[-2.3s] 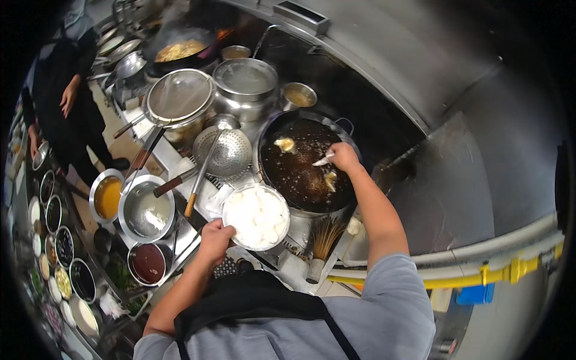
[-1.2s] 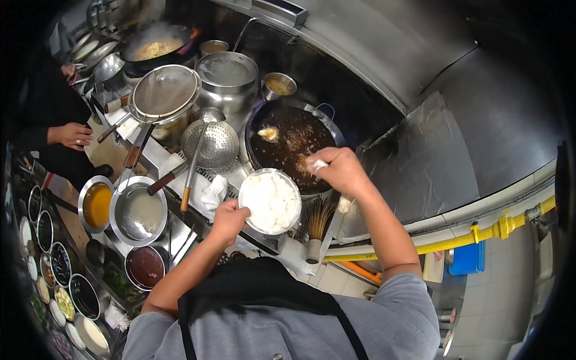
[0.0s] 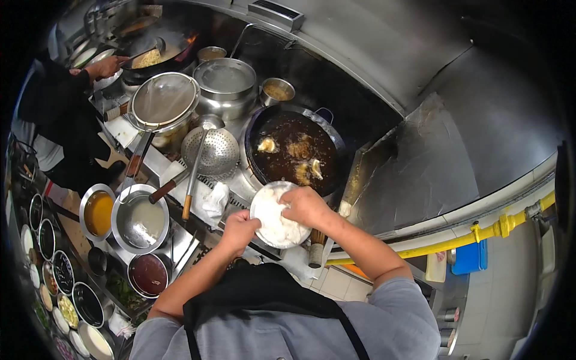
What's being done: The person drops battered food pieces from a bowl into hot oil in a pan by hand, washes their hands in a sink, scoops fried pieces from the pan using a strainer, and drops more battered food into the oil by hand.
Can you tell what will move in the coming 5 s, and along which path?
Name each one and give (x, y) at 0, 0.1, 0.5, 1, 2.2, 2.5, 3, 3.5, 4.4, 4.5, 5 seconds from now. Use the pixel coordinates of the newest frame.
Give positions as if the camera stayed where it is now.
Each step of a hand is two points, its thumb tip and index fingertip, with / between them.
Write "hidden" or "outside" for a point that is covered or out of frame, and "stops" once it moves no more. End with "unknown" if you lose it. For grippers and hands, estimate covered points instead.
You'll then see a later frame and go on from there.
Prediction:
metal bowl of battered food: (281, 215) (284, 221) (285, 221) (277, 211) (273, 201) (273, 207) (274, 199) (251, 198) (265, 205) stops
battered food piece: hidden hidden (306, 210) (312, 172) hidden hidden hidden hidden hidden hidden hidden
battered food piece: hidden hidden hidden hidden hidden (288, 183) (285, 167) (302, 128) hidden hidden hidden
battered food piece: hidden hidden hidden hidden hidden hidden hidden hidden hidden (251, 186) (290, 156)
left hand: (260, 222)/(263, 221) (263, 226)/(266, 225) (263, 227)/(266, 225) (258, 218)/(261, 216) (252, 212)/(256, 209) (255, 217)/(258, 215) (253, 208)/(255, 207) (233, 211)/(233, 210) (244, 212)/(246, 212) stops
right hand: (285, 210)/(282, 200) (296, 215)/(294, 206) (307, 216)/(305, 204) (316, 174)/(312, 164) (279, 193)/(274, 183) (293, 187)/(291, 181) (303, 161)/(297, 154) (308, 120)/(309, 119) (254, 185)/(247, 177) (258, 187)/(251, 179) (295, 155)/(288, 143)

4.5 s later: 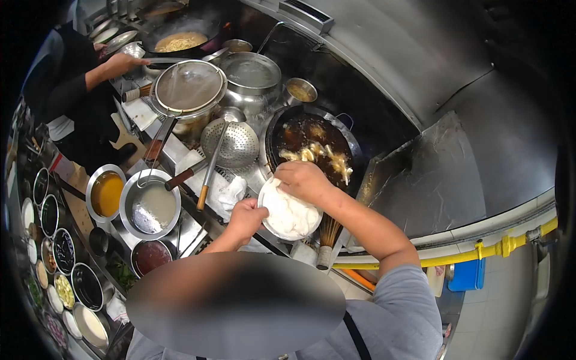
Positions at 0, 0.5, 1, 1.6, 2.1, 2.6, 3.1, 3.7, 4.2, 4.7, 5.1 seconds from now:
metal bowl of battered food: (290, 208) (286, 206) (266, 209) (284, 210) (282, 209) (268, 208) (295, 203) (281, 193) (260, 198) (293, 198) (288, 204)
battered food piece: (276, 184) (319, 159) (334, 175) hidden hidden hidden hidden hidden hidden hidden hidden
battered food piece: hidden hidden hidden hidden (339, 166) (337, 182) hidden hidden hidden hidden hidden
battered food piece: hidden hidden hidden hidden hidden hidden (305, 197) (347, 145) hidden hidden hidden
battered food piece: hidden hidden hidden hidden hidden hidden hidden hidden hidden (300, 195) (332, 160)
left hand: (268, 211)/(269, 211) (266, 212)/(268, 209) (246, 218)/(249, 213) (264, 215)/(267, 213) (262, 216)/(265, 212) (249, 218)/(251, 215) (273, 208)/(275, 207) (260, 202)/(262, 199) (242, 213)/(244, 211) (273, 207)/(276, 203) (268, 211)/(271, 209)
right hand: (283, 185)/(277, 177) (325, 159)/(319, 146) (339, 170)/(342, 168) (274, 196)/(274, 187) (340, 166)/(337, 159) (335, 170)/(334, 170) (309, 201)/(305, 192) (357, 142)/(357, 140) (347, 120)/(346, 118) (302, 202)/(298, 190) (342, 161)/(338, 155)

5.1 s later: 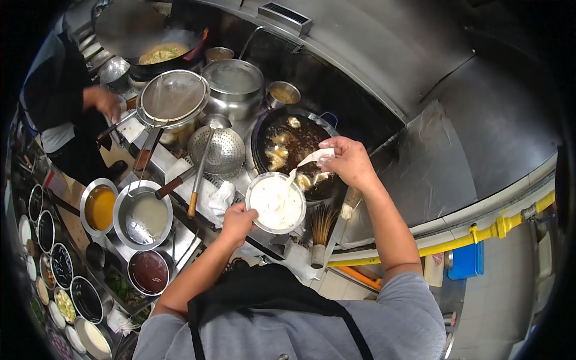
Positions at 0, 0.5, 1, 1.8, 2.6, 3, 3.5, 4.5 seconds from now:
metal bowl of battered food: (275, 203) (262, 194) (287, 192) (257, 198) (281, 193) (271, 197) (229, 204) (282, 195)
battered food piece: (314, 157) (296, 154) hidden hidden hidden hidden hidden hidden
battered food piece: hidden hidden hidden hidden (283, 186) (324, 127) (308, 133) hidden
left hand: (257, 212)/(259, 210) (245, 206)/(246, 205) (265, 201)/(267, 197) (239, 211)/(240, 209) (261, 202)/(261, 203) (253, 208)/(254, 208) (215, 221)/(217, 217) (263, 205)/(263, 205)
right hand: (323, 157)/(319, 151) (300, 153)/(300, 149) (312, 177)/(306, 174) (315, 139)/(313, 139) (285, 191)/(282, 183) (325, 127)/(325, 118) (315, 124)/(315, 122) (343, 147)/(342, 145)

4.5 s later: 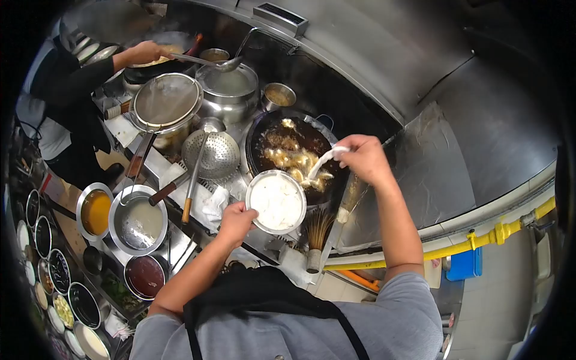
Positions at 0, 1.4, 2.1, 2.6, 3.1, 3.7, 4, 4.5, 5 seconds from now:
metal bowl of battered food: (275, 202) (280, 206) (293, 204) (287, 204) (250, 205) (248, 207) (267, 207) (274, 204) (267, 200)
battered food piece: hidden hidden (290, 190) (342, 155) (339, 162) hidden hidden hidden hidden
battered food piece: hidden hidden hidden hidden hidden hidden hidden (293, 205) (320, 150)
left hand: (256, 213)/(257, 212) (260, 216)/(260, 217) (272, 214)/(271, 215) (267, 212)/(269, 211) (232, 220)/(233, 219) (229, 223)/(231, 221) (247, 217)/(249, 214) (255, 214)/(257, 211) (249, 211)/(249, 210)
right hand: (338, 153)/(337, 151) (295, 192)/(294, 185) (291, 195)/(298, 192) (345, 155)/(347, 150) (339, 156)/(341, 156) (325, 149)/(322, 143) (286, 210)/(281, 200) (295, 214)/(294, 203) (326, 147)/(326, 141)

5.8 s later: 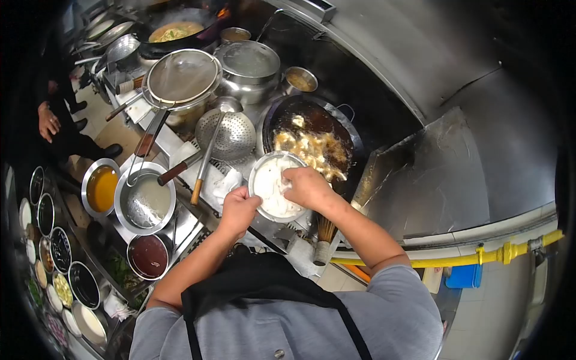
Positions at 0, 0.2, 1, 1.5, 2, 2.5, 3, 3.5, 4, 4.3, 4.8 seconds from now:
metal bowl of battered food: (280, 186) (281, 189) (248, 193) (291, 188) (289, 192) (262, 195) (289, 199) (266, 190) (249, 193) (285, 198) (303, 197)
battered food piece: (284, 185) (307, 177) hidden hidden hidden hidden hidden hidden hidden hidden hidden
battered food piece: hidden hidden hidden (310, 195) (330, 152) hidden hidden hidden hidden hidden hidden
battered food piece: hidden hidden hidden hidden hidden hidden (305, 184) (328, 114) (318, 103) hidden hidden
left hand: (260, 199)/(258, 200) (261, 201)/(261, 200) (232, 210)/(233, 208) (268, 196)/(267, 196) (268, 202)/(268, 202) (243, 209)/(244, 209) (267, 206)/(266, 207) (246, 203)/(246, 203) (231, 211)/(230, 213) (265, 206)/(265, 206) (281, 205)/(285, 203)
right hand: (289, 191)/(287, 182) (315, 176)/(312, 169) (350, 115)/(347, 112) (317, 199)/(310, 192) (341, 140)/(340, 138) (320, 144)/(322, 135) (314, 189)/(309, 181) (333, 113)/(336, 108) (319, 105)/(317, 99) (290, 202)/(286, 188) (318, 211)/(315, 196)

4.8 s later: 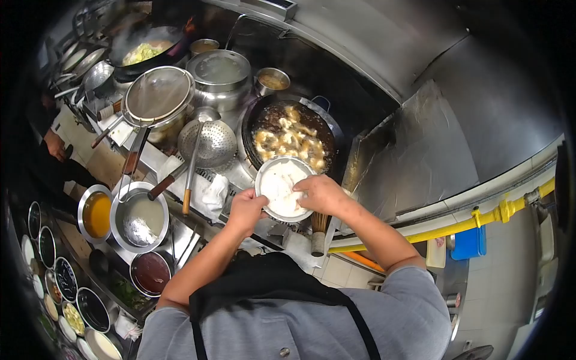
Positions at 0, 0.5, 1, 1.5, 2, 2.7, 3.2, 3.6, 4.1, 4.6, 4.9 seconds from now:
metal bowl of battered food: (286, 189) (287, 178) (271, 182) (258, 189) (253, 200) (276, 182) (279, 190) (259, 181) (244, 190) (286, 207) (293, 202)
battered food piece: (296, 196) (338, 140) (341, 143) (352, 115) (317, 125) hidden hidden hidden hidden hidden hidden
battered food piece: hidden hidden hidden hidden hidden (292, 170) (295, 177) (318, 110) hidden hidden hidden
left hand: (266, 199)/(270, 197) (268, 189)/(270, 186) (252, 195)/(253, 194) (240, 206)/(241, 206) (235, 218)/(236, 218) (257, 193)/(254, 193) (260, 200)/(260, 197) (241, 196)/(243, 194) (225, 208)/(228, 206) (263, 214)/(264, 212) (269, 208)/(270, 209)
right hand: (302, 200)/(298, 186) (344, 142)/(340, 137) (347, 135)/(345, 137) (351, 115)/(351, 118) (323, 115)/(322, 117) (297, 175)/(294, 166) (297, 183)/(292, 177) (318, 109)/(318, 103) (321, 105)/(320, 99) (295, 202)/(292, 194) (288, 209)/(281, 194)

